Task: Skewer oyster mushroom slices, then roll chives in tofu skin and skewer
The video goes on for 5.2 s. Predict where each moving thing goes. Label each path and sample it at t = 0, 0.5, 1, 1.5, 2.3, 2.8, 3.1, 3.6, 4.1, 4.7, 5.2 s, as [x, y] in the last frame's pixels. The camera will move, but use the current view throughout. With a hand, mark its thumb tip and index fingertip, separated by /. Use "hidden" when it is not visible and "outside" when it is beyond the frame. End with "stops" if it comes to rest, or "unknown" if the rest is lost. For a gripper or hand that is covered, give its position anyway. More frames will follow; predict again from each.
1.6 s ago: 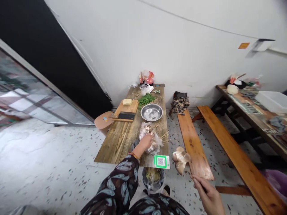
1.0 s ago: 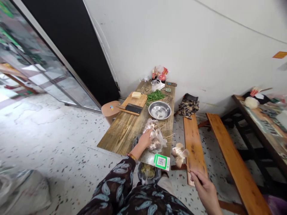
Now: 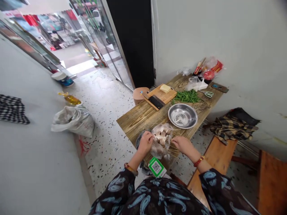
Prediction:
small mushroom scrap: hidden hidden hidden [178, 119] [179, 120] [180, 123] [182, 114] [187, 115] [195, 114] [184, 120] hidden
left hand: [152, 138]/[156, 139] [151, 142]/[155, 143] [156, 141]/[159, 142] [157, 135]/[158, 136] [156, 134]/[157, 136] [156, 135]/[157, 135] [155, 136]/[156, 135] [155, 135]/[156, 135] [156, 133]/[156, 134] [153, 134]/[152, 134] [140, 151]/[140, 152]
right hand: [173, 142]/[173, 145] [163, 146]/[165, 143] [164, 140]/[164, 139] [178, 118]/[177, 116] [179, 118]/[178, 116] [179, 121]/[178, 120] [181, 115]/[179, 115] [186, 112]/[184, 116] [194, 111]/[191, 110] [184, 119]/[184, 118] [179, 121]/[179, 122]

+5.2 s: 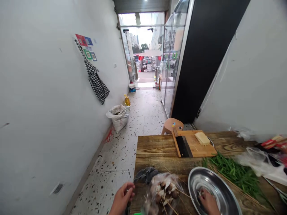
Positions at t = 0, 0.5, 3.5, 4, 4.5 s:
stainless steel bowl: [213, 193] [213, 193] [164, 148] [162, 154] [162, 154]
left hand: [135, 188]/[135, 187] [121, 191]/[122, 192] outside outside/[150, 206] [150, 213]/[150, 206]
right hand: [202, 196]/[200, 197] [199, 185]/[196, 185] [171, 155]/[171, 155] [179, 173]/[179, 172] [184, 186]/[185, 189]

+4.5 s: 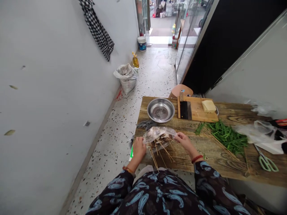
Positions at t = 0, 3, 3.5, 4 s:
clear plastic bag of mushroom skewers: [159, 139] [169, 169] [168, 168] [173, 167]
right hand: [174, 134]/[174, 136] [171, 160]/[166, 154] [170, 161]/[168, 164] [176, 153]/[172, 158]

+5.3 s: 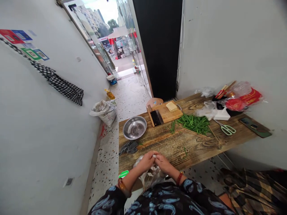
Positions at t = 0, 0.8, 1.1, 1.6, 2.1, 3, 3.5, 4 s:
left hand: [153, 158]/[159, 155] [152, 157]/[152, 160] [151, 154]/[149, 157] [150, 157]/[149, 158] [152, 159]/[154, 163] [153, 159]/[157, 161] [148, 158]/[149, 163] unknown
right hand: [150, 159]/[150, 159] [153, 153]/[153, 158] [152, 154]/[151, 155] [150, 158]/[153, 159] [151, 157]/[152, 158] [154, 157]/[152, 159] [159, 161]/[160, 160] [159, 162]/[163, 167]

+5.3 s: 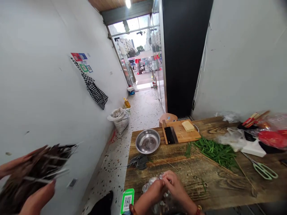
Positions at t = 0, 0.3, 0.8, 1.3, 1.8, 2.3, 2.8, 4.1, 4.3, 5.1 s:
clear plastic bag of mushroom skewers: [159, 194] [159, 195] [159, 199] [160, 200] [162, 197] [161, 197] [163, 194] [159, 193] [160, 193] [161, 194]
left hand: [170, 188]/[171, 192] [168, 186]/[172, 188] [166, 182]/[165, 195] [162, 180]/[159, 189] [163, 182]/[162, 189] [163, 180]/[164, 183] [164, 184]/[165, 191] [164, 182]/[166, 184] stops
right hand: [164, 177]/[165, 185] [160, 179]/[162, 186] [166, 189]/[163, 190] [162, 189]/[163, 191] [160, 181]/[163, 186] [160, 179]/[164, 186] [163, 181]/[163, 182] [169, 180]/[165, 181] [169, 180]/[166, 182] [169, 180]/[170, 183]

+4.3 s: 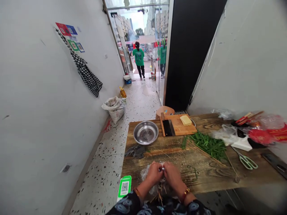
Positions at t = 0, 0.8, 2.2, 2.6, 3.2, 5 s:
clear plastic bag of mushroom skewers: [156, 179] [158, 180] [162, 171] [148, 143] [147, 129] [147, 129]
left hand: [162, 171]/[164, 173] [164, 170]/[165, 172] [154, 165]/[154, 160] unknown
right hand: [167, 169]/[163, 170] [167, 169]/[167, 171] [172, 167]/[172, 163] [157, 142]/[159, 138] [172, 141]/[171, 139] unknown

